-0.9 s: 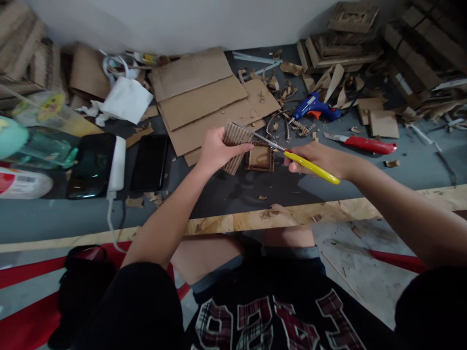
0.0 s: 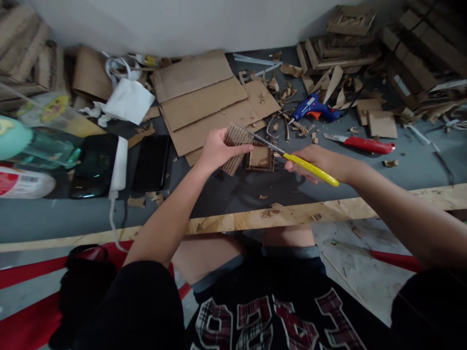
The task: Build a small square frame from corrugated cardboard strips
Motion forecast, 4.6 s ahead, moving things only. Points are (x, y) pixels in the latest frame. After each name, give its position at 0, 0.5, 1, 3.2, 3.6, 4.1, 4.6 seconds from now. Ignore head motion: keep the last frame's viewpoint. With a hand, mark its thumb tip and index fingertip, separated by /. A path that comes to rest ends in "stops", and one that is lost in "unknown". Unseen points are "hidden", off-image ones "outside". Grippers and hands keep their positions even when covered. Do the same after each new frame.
scissors with red and yellow handles: (284, 155) (284, 155) (285, 156) (296, 158) (297, 161) stops
left hand: (255, 149)/(238, 146) (256, 149)/(242, 144) (256, 150)/(242, 144) (250, 138)/(247, 139) (255, 142)/(251, 143) stops
right hand: (282, 167)/(298, 174) (282, 168)/(299, 176) (282, 171)/(299, 177) (292, 173)/(306, 173) (293, 174)/(310, 175) (292, 171)/(309, 177) (287, 172)/(308, 178)

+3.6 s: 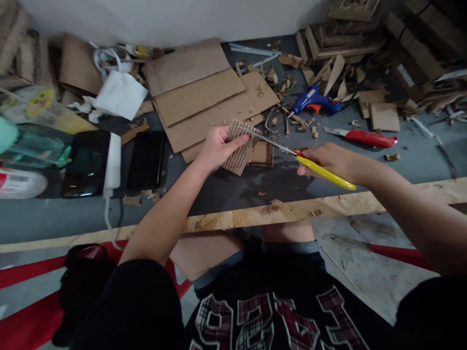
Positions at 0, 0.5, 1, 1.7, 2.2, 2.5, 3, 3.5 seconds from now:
scissors with red and yellow handles: (296, 156) (298, 157) (294, 158) (292, 161) (290, 161) (287, 160) (284, 158) (283, 156)
ribbed corrugated cardboard piece: (240, 147) (241, 149) (241, 149) (245, 154) (243, 154) (247, 158) (245, 157) (242, 155)
left hand: (253, 136)/(248, 138) (253, 138)/(250, 139) (251, 138)/(248, 140) (259, 144)/(253, 145) (256, 143)/(249, 144) (261, 148)/(255, 150) (260, 145)/(253, 147) (259, 143)/(252, 147)
right hand: (292, 169)/(310, 171) (291, 166)/(308, 173) (286, 168)/(308, 174) (281, 173)/(304, 177) (278, 170)/(303, 177) (276, 172)/(297, 174) (273, 169)/(296, 175) (272, 165)/(297, 174)

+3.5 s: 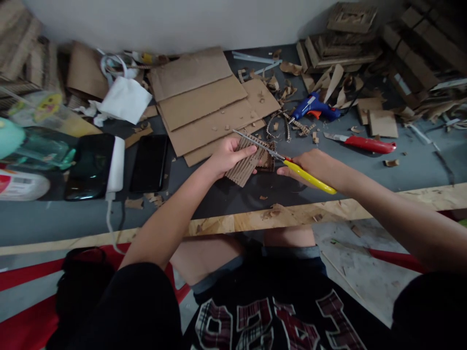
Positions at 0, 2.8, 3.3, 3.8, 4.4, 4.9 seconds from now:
scissors with red and yellow handles: (284, 160) (294, 152) (283, 155) (285, 154) (284, 154) hidden
ribbed corrugated cardboard piece: (245, 160) (216, 136) (209, 137) stops
narrow corrugated cardboard strip: hidden (216, 113) (232, 119) (242, 134) (243, 132) (243, 130)
left hand: (261, 149)/(254, 152) (224, 109)/(192, 83) (234, 118)/(232, 122) (248, 129)/(249, 131) (248, 131)/(250, 136) (240, 128)/(246, 129)
right hand: (274, 169)/(298, 179) (286, 160)/(295, 173) (274, 173)/(290, 178) (278, 168)/(294, 172) (275, 163)/(294, 174) unknown

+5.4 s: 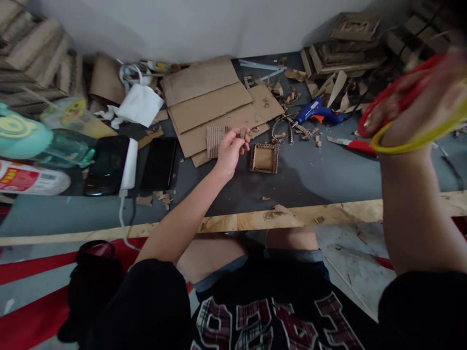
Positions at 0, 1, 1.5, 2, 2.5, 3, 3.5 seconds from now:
narrow corrugated cardboard strip: (245, 133) (251, 156) (252, 156) (258, 145) (259, 141) (265, 141) (264, 143)
left hand: (243, 143)/(248, 134) (256, 156)/(250, 159) (257, 153)/(248, 162) (251, 146)/(256, 144) (260, 144)/(258, 136) (259, 150)/(261, 140) (257, 150)/(265, 142)

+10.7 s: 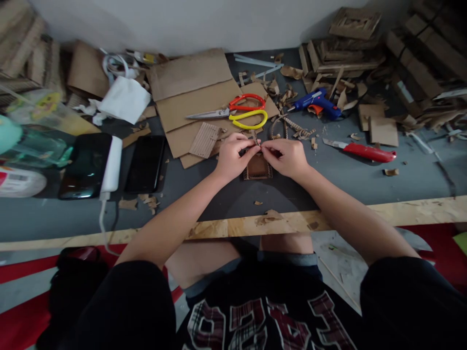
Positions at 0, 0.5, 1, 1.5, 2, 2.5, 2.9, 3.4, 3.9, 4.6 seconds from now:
narrow corrugated cardboard strip: (255, 140) (256, 140) (257, 138) (258, 141) (255, 142) (255, 139) (260, 141) (264, 140) (265, 140) (266, 134)
left hand: (260, 147)/(258, 143) (260, 149)/(259, 145) (261, 147)/(255, 138) (261, 151)/(256, 143) (262, 148)/(251, 144) (262, 148)/(254, 142) (262, 151)/(258, 148) (263, 153)/(265, 154) (262, 156)/(266, 148) (260, 153)/(261, 145)

